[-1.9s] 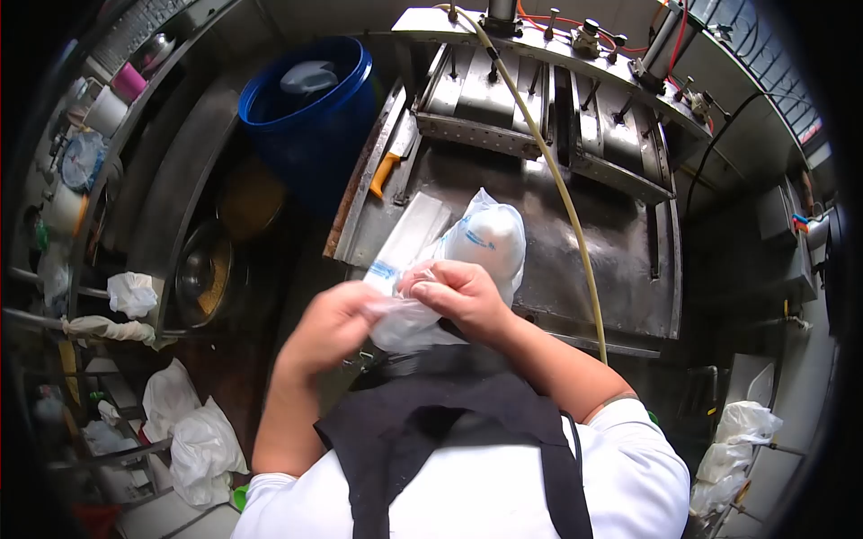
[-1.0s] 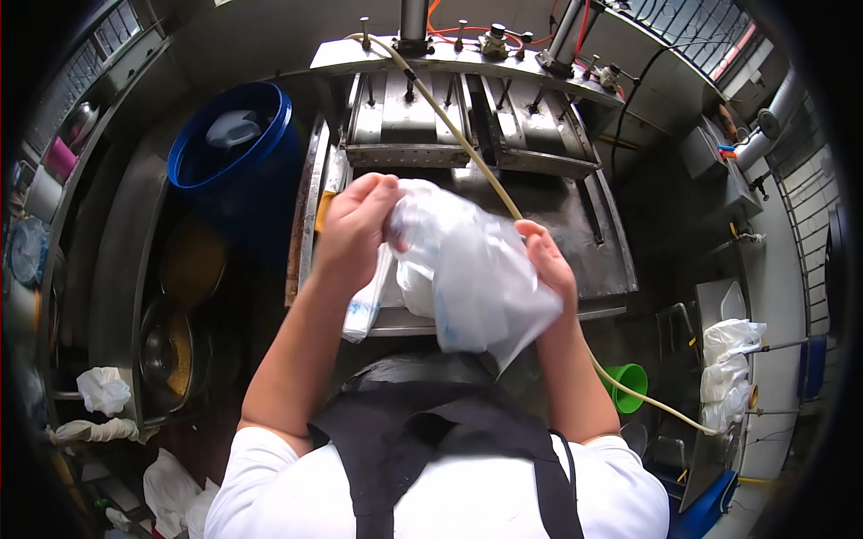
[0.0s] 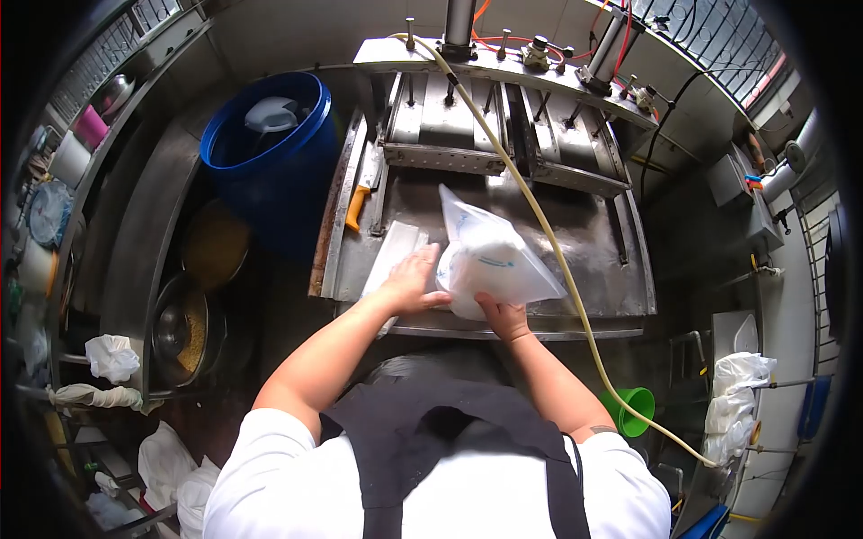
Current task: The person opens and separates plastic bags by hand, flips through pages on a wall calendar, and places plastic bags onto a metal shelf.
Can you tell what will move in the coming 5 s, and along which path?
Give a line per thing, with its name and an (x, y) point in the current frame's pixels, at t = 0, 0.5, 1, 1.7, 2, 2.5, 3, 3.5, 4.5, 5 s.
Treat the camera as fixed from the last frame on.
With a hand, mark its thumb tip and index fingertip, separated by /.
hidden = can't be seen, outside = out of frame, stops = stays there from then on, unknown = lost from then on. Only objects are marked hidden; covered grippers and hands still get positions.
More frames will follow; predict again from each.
translucent plastic bag with blue print: hidden (379, 268) (339, 244) (404, 287) (373, 301) (376, 313) (431, 346) (468, 337) (486, 263) (496, 263)
left hand: (447, 299)/(433, 243) (361, 266)/(359, 268) (337, 235)/(331, 241) (369, 301)/(388, 308) (317, 288)/(326, 300) (317, 262)/(327, 280) (408, 366)/(399, 367) (395, 288)/(403, 297) (336, 259)/(308, 255) (470, 291)/(453, 247)
right hand: (475, 293)/(482, 277) (508, 306)/(531, 286) (435, 323)/(436, 319) (422, 280)/(410, 280) (410, 297)/(418, 287) (405, 305)/(414, 315) (430, 293)/(450, 302) (530, 280)/(512, 288) (499, 322)/(542, 252) (471, 298)/(480, 260)

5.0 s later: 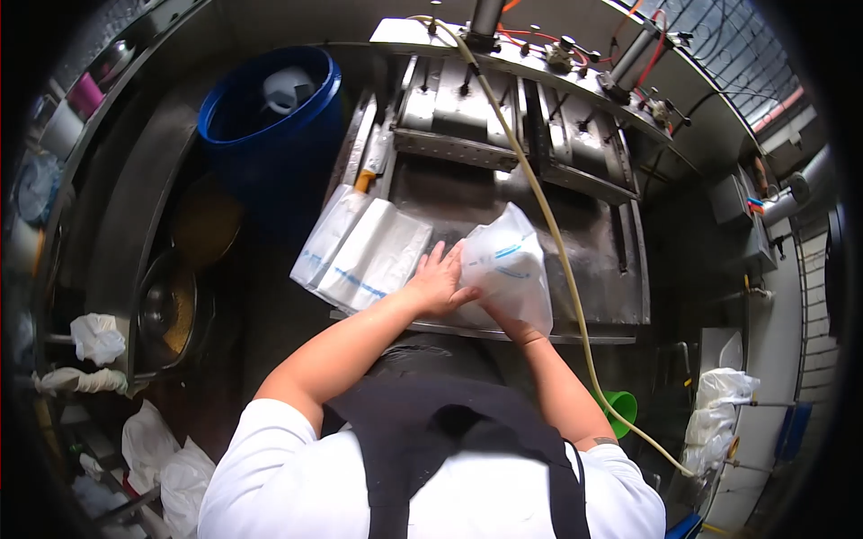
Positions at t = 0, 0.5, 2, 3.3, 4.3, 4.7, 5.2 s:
translucent plastic bag with blue print: hidden (334, 226) (397, 272) (396, 341) (513, 267) (528, 275) (516, 270)
left hand: (479, 292)/(462, 244) (321, 250)/(310, 251) (329, 274)/(336, 272) (369, 280)/(387, 300) (499, 245)/(489, 237) (457, 275)/(434, 231) (489, 307)/(480, 243)
right hand: (479, 299)/(491, 261) (517, 329)/(529, 316) (460, 290)/(446, 282) (437, 333)/(445, 339) (537, 268)/(531, 261) (571, 313)/(598, 261) (504, 301)/(529, 257)

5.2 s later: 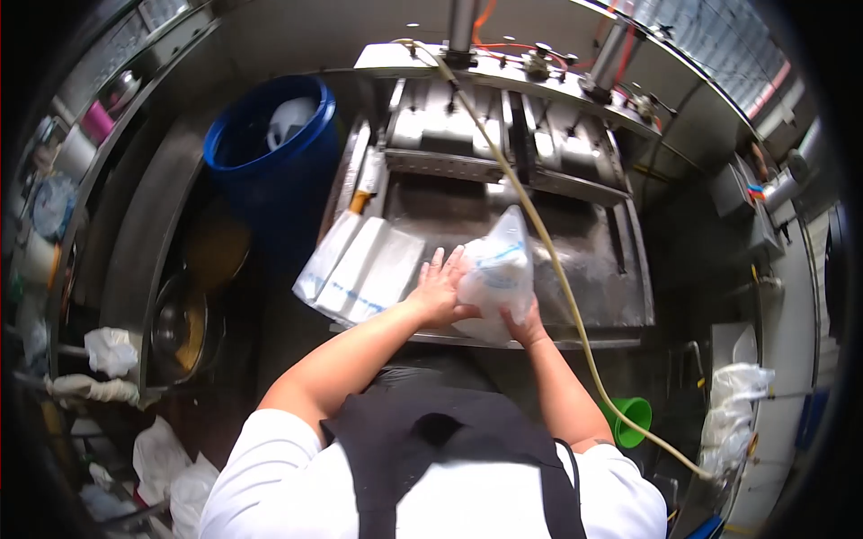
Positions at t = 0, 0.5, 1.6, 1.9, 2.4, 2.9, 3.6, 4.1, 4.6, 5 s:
translucent plastic bag with blue print: (498, 274) (493, 290) (471, 286) stops
translucent plastic bag with blue print: (324, 259) (331, 246) (416, 279) (417, 287) (390, 290) (392, 280) (451, 282) (382, 278) (368, 298) (383, 297)
left hand: (476, 312)/(465, 251) (323, 265)/(300, 255) (412, 343)/(414, 321) (392, 317)/(372, 284) (371, 279)/(374, 278) (356, 254)/(353, 254) (410, 273)/(418, 265) (323, 282)/(326, 285) (379, 311)/(382, 315) (369, 306)/(343, 273)
right hand: (491, 306)/(516, 262) (510, 344)/(526, 320) (433, 273)/(420, 275) (434, 277)/(417, 282) (433, 318)/(435, 299) (433, 307)/(428, 299) (497, 296)/(473, 278) (443, 278)/(428, 271) (394, 330)/(399, 319) (449, 297)/(446, 307)

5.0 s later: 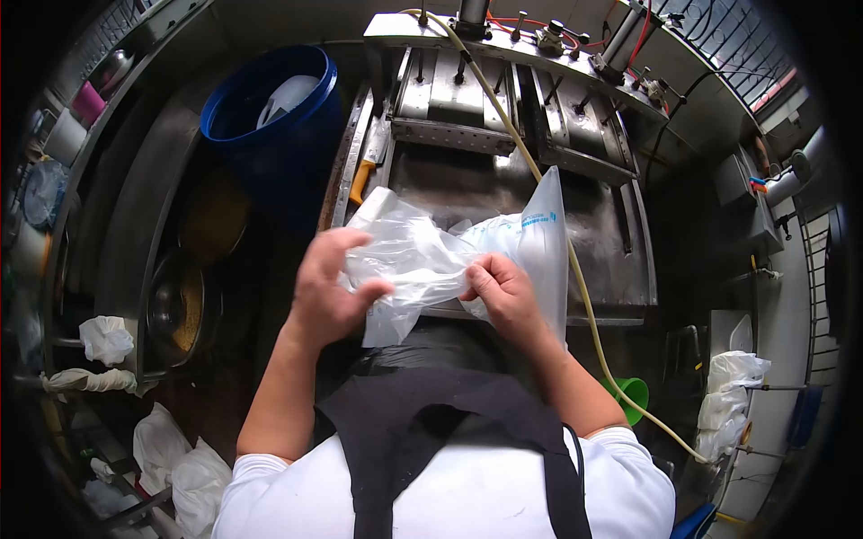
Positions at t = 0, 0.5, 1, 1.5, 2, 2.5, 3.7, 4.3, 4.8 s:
translucent plastic bag with blue print: (530, 249) (530, 249) (530, 249) (530, 249) (451, 196) (490, 225) (494, 203) hidden hidden
translucent plastic bag with blue print: (407, 267) (425, 310) (484, 293) (498, 280) (487, 286) (484, 300) (526, 299) (493, 209) (488, 223)
left hand: (395, 276)/(365, 240) (385, 228)/(410, 249) (491, 231)/(498, 242) (472, 249)/(472, 241) (470, 260)/(462, 251) (472, 262)/(479, 248) (478, 262)/(483, 272) (473, 175)/(463, 181) (452, 210)/(444, 210)
right hand: (472, 267)/(469, 278) (468, 335)/(481, 317) (525, 276)/(524, 282) (553, 263)/(556, 254) (482, 223)/(485, 213) (504, 255)/(513, 229) (613, 264)/(593, 276) (515, 224)/(515, 230) (515, 218)/(512, 228)

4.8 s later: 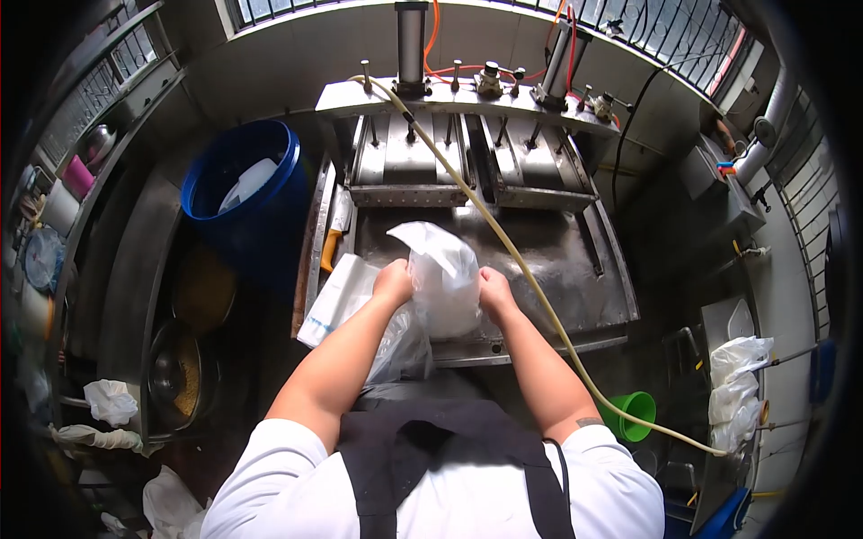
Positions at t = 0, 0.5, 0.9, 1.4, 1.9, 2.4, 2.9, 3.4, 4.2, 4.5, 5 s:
translucent plastic bag with blue print: (401, 348) (401, 348) (402, 338) (359, 317) (347, 366) (356, 353) (356, 370) (351, 350) (343, 346) (385, 357) (396, 354)
left hand: (411, 268)/(405, 268) (453, 318)/(424, 255) (416, 344)/(390, 296) (345, 344)/(341, 345) (321, 374)/(321, 376) (346, 340)/(362, 338) (331, 330)/(369, 349) (324, 352)/(330, 353) (259, 327)/(266, 334) (375, 379)/(368, 359) (356, 309)/(372, 317)
right hand: (471, 267)/(469, 276) (452, 296)/(469, 249) (447, 298)/(473, 258) (429, 359)/(433, 340) (378, 335)/(375, 336) (373, 347)/(354, 345) (403, 355)/(377, 358) (418, 343)/(388, 339) (382, 317)/(390, 325) (383, 315)/(393, 320) (455, 323)/(442, 324)

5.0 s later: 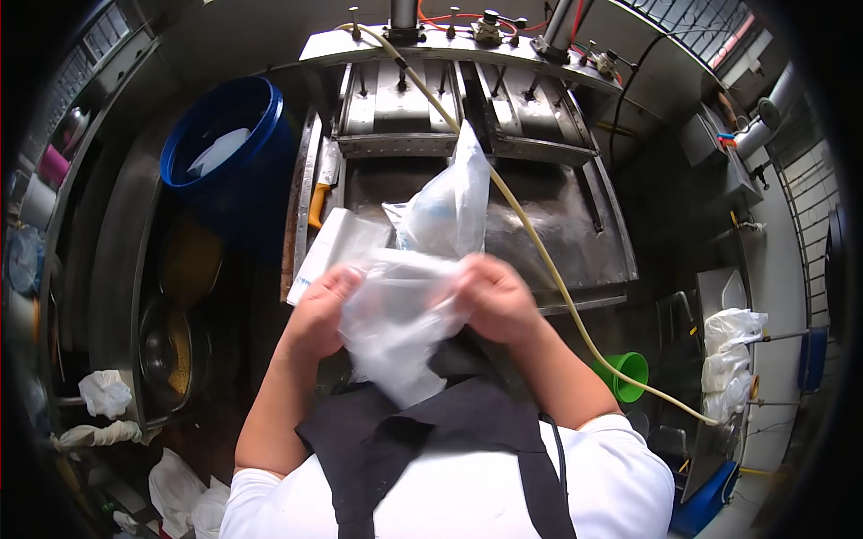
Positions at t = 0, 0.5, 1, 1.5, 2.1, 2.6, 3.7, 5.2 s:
translucent plastic bag with blue print: (401, 317) (455, 201) (438, 198) (442, 204) (446, 208) (450, 205) (412, 222) (384, 214)
translucent plastic bag with blue print: hidden hidden hidden hidden hidden (333, 265) (336, 274) (313, 329)
left hand: (352, 267)/(370, 274) (419, 170)/(409, 170) (387, 228)/(379, 225) (453, 257)/(400, 188) (446, 275)/(408, 205) (449, 205)/(446, 191) (334, 275)/(333, 277) (327, 302)/(337, 309)
right hand: (467, 279)/(451, 281) (499, 184)/(496, 195) (513, 231)/(506, 228) (465, 238)/(470, 188) (434, 261)/(473, 201) (473, 210)/(465, 177) (418, 253)/(452, 199) (374, 294)/(356, 273)

